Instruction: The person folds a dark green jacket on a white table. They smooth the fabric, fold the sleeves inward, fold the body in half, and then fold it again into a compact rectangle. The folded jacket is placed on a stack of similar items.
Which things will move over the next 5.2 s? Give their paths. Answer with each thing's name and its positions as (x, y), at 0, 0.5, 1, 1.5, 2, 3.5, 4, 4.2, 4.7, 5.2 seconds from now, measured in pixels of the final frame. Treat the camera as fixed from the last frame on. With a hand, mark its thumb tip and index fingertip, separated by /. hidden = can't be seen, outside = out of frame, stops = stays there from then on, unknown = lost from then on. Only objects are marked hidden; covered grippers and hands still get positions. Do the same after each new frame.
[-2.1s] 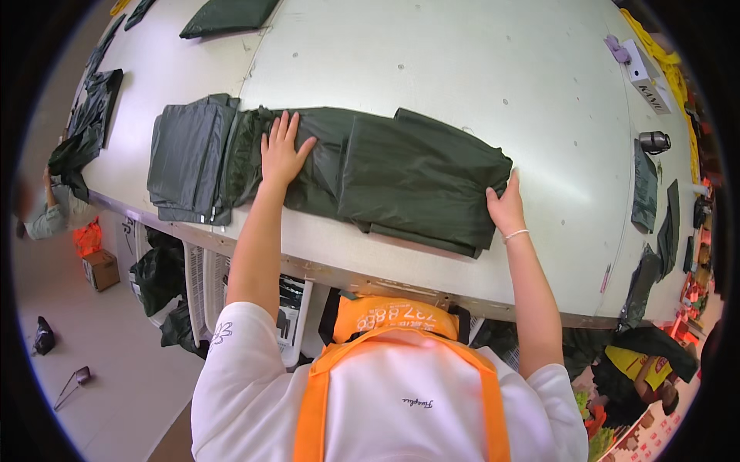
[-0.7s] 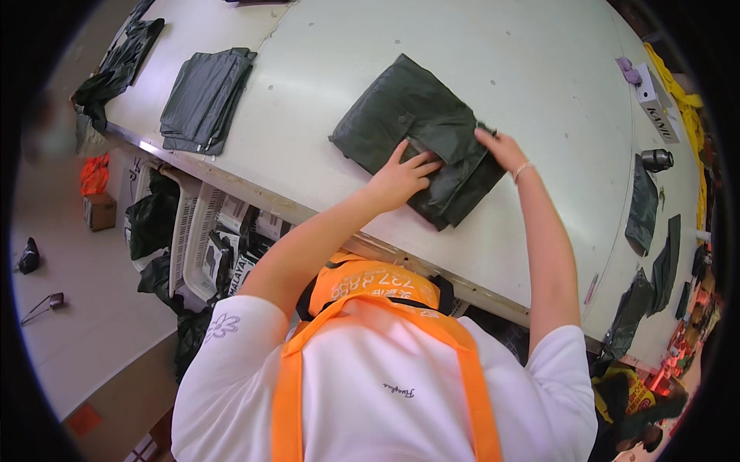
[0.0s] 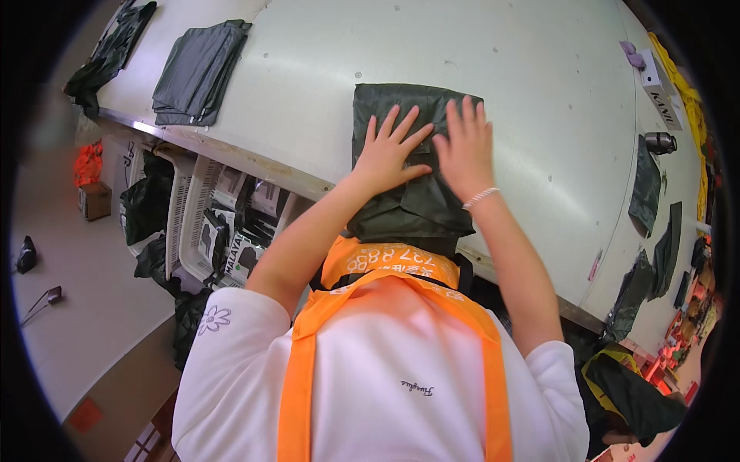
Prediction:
folded dark green garment: (414, 159) (417, 164) (398, 139) (318, 60) (312, 63) (383, 140) (412, 187) (392, 195) (394, 176) (395, 132)
dark green zip pouch: (199, 69) (199, 69) (199, 69) (199, 69) (197, 70) (394, 65) (377, 78) (345, 82) (448, 97) (424, 75)
left hand: (427, 171)/(429, 123) (385, 207)/(357, 194) (371, 180)/(336, 166) (334, 112)/(336, 106) (224, 87)/(212, 71) (338, 133)/(342, 132) (372, 183)/(360, 173) (429, 123)/(422, 105) (341, 135)/(357, 91) (381, 155)/(389, 143)
right hand: (438, 138)/(454, 103) (439, 180)/(483, 169) (419, 170)/(467, 146) (296, 94)/(327, 68) (305, 101)/(325, 75) (376, 168)/(407, 154) (396, 159)/(420, 154) (373, 171)/(396, 154) (427, 137)/(447, 120) (431, 104)/(441, 110)

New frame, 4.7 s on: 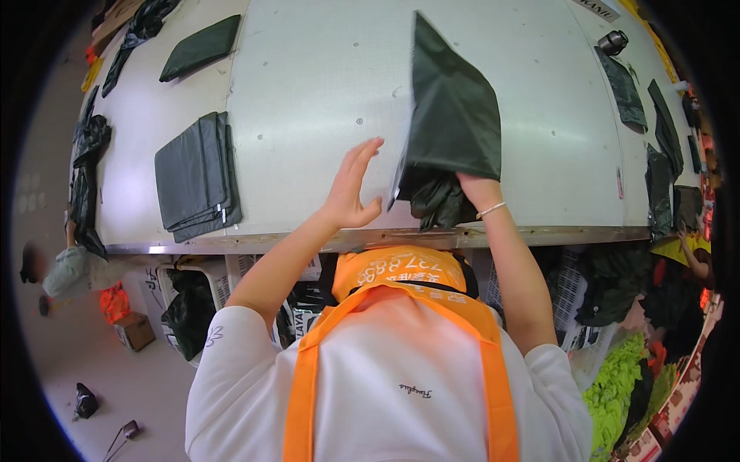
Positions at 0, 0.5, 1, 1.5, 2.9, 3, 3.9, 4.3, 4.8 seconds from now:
folded dark green garment: (439, 199) (417, 159) (400, 165) (413, 134) (445, 133) (450, 131) (478, 157) (486, 147) (494, 167)
dark green zip pouch: (453, 110) (418, 97) (405, 106) (408, 97) (435, 103) (437, 102) (438, 115) (445, 113) (462, 141)
left hand: (386, 184)/(388, 140) (415, 184)/(415, 170) (406, 163)/(410, 154) (406, 172)/(408, 164) (431, 159)/(471, 141) (433, 157)/(474, 141) (470, 173)/(488, 158) (473, 164)/(497, 150) (505, 148)/(513, 138)
right hand: (452, 152)/(460, 130) (438, 120)/(446, 121) (397, 151)/(404, 137) (427, 185)/(425, 178) (441, 174)/(434, 175) (446, 177)/(440, 176) (505, 175)/(518, 171) (443, 202)/(444, 198) (474, 203)/(472, 204)

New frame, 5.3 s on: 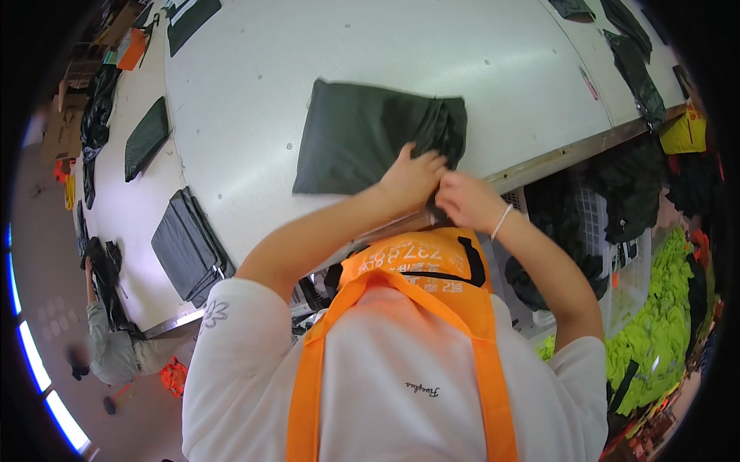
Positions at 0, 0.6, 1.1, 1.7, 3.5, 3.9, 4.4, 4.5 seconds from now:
dark green zip pouch: (372, 141) (355, 186) (345, 185) (341, 190) hidden hidden hidden hidden
Himalaya printed plastic package: hidden hidden hidden hidden (387, 182) (340, 288) (318, 313) (318, 313)
left hand: (431, 187)/(441, 168) (393, 152)/(391, 133) (390, 164)/(376, 131) (364, 162)/(359, 130) (336, 213)/(298, 203) (322, 343)/(302, 352) (352, 330)/(347, 328) (364, 323)/(358, 320)
right hand: (438, 206)/(446, 205) (389, 110)/(399, 112) (399, 125)/(403, 123) (364, 142)/(368, 142) (436, 183)/(441, 161) (352, 283)/(341, 251) (410, 296)/(407, 281) (432, 297)/(430, 283)

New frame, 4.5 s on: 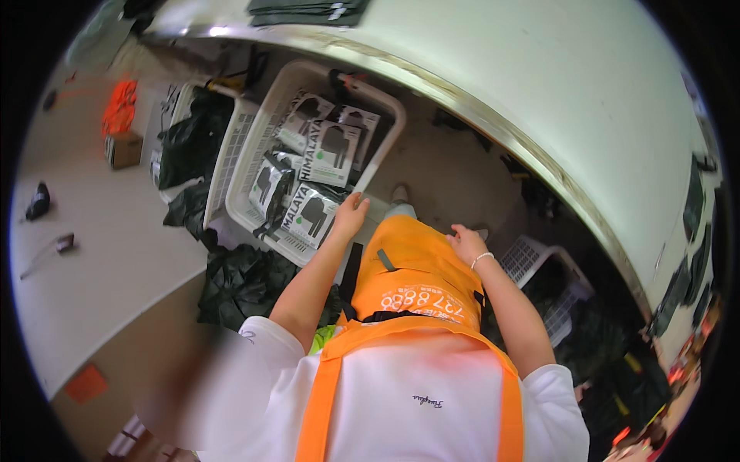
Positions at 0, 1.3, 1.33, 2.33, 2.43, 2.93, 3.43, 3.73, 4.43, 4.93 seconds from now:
dark green hooded rain jacket: hidden (527, 307) (530, 309) (550, 393) (566, 382) (626, 338) (651, 282) (634, 304) hidden (574, 113)
left hand: (365, 199)/(357, 193) (616, 235)/(627, 212) (615, 241)/(629, 221) (562, 430)/(562, 423) (576, 427)/(574, 408) (673, 258)/(667, 261) (681, 373)/(702, 344) unknown
right hand: (448, 237)/(454, 226) (525, 306)/(525, 302) (525, 308)/(525, 303) (559, 332)/(552, 322) (571, 336)/(567, 321) (592, 389)/(605, 376) (609, 294)/(629, 291) (629, 307)/(635, 297) unknown

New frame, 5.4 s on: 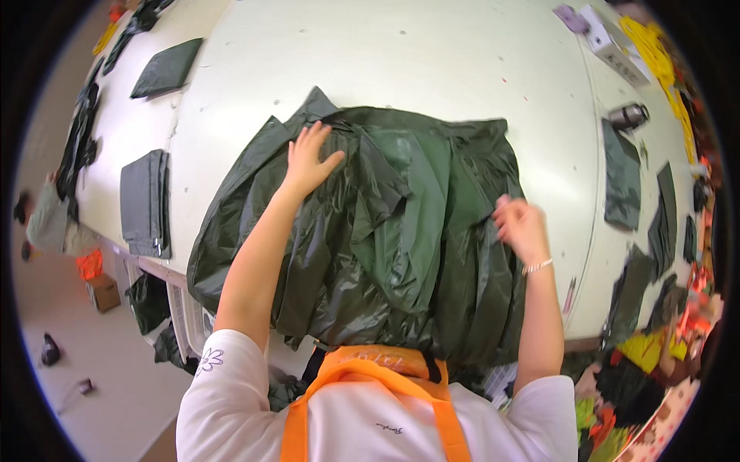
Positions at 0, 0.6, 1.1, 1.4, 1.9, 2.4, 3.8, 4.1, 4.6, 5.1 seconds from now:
dark green hooded rain jacket: (370, 231) (371, 247) (363, 249) (374, 243) (382, 249) (395, 250) (376, 250) (395, 245) (384, 240) (365, 243)
left hand: (340, 156)/(330, 130) (366, 265)/(395, 261) (377, 283)/(375, 278) (414, 286)/(412, 272) (354, 244)/(378, 218) (329, 250)/(319, 233) (399, 259)/(399, 257) (394, 269)/(381, 241) (331, 204)/(324, 198) (281, 145)/(275, 137)
right hand: (496, 209)/(496, 209) (431, 253)/(416, 251) (442, 261)/(453, 241) (368, 262)/(366, 258) (460, 293)/(471, 274) (563, 247)/(564, 237) (423, 257)/(430, 257) (472, 236)/(480, 231) (544, 245)/(558, 237) (352, 315)/(359, 308)

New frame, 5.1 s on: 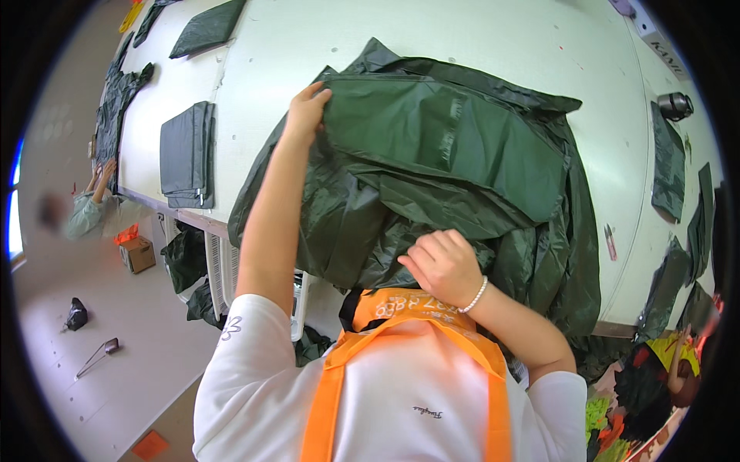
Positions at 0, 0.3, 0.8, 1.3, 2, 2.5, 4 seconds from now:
dark green hooded rain jacket: (422, 191) (421, 186) (433, 190) (451, 190) (474, 194) (499, 193) (473, 185)
pink thread snips: (610, 243) (610, 243) (610, 243) (610, 243) (610, 243) (607, 241) (634, 230)
left hand: (330, 94)/(322, 87) (349, 91)/(328, 72) (367, 117)/(344, 129) (432, 240)/(448, 203) (490, 188)/(507, 166) (560, 148)/(554, 146) (426, 105)/(428, 86)
right hand: (408, 265)/(416, 257) (430, 230)/(437, 204) (440, 266)/(439, 251) (463, 209)/(476, 182) (566, 158)/(562, 149) (602, 247)/(611, 238) (630, 230)/(633, 232)

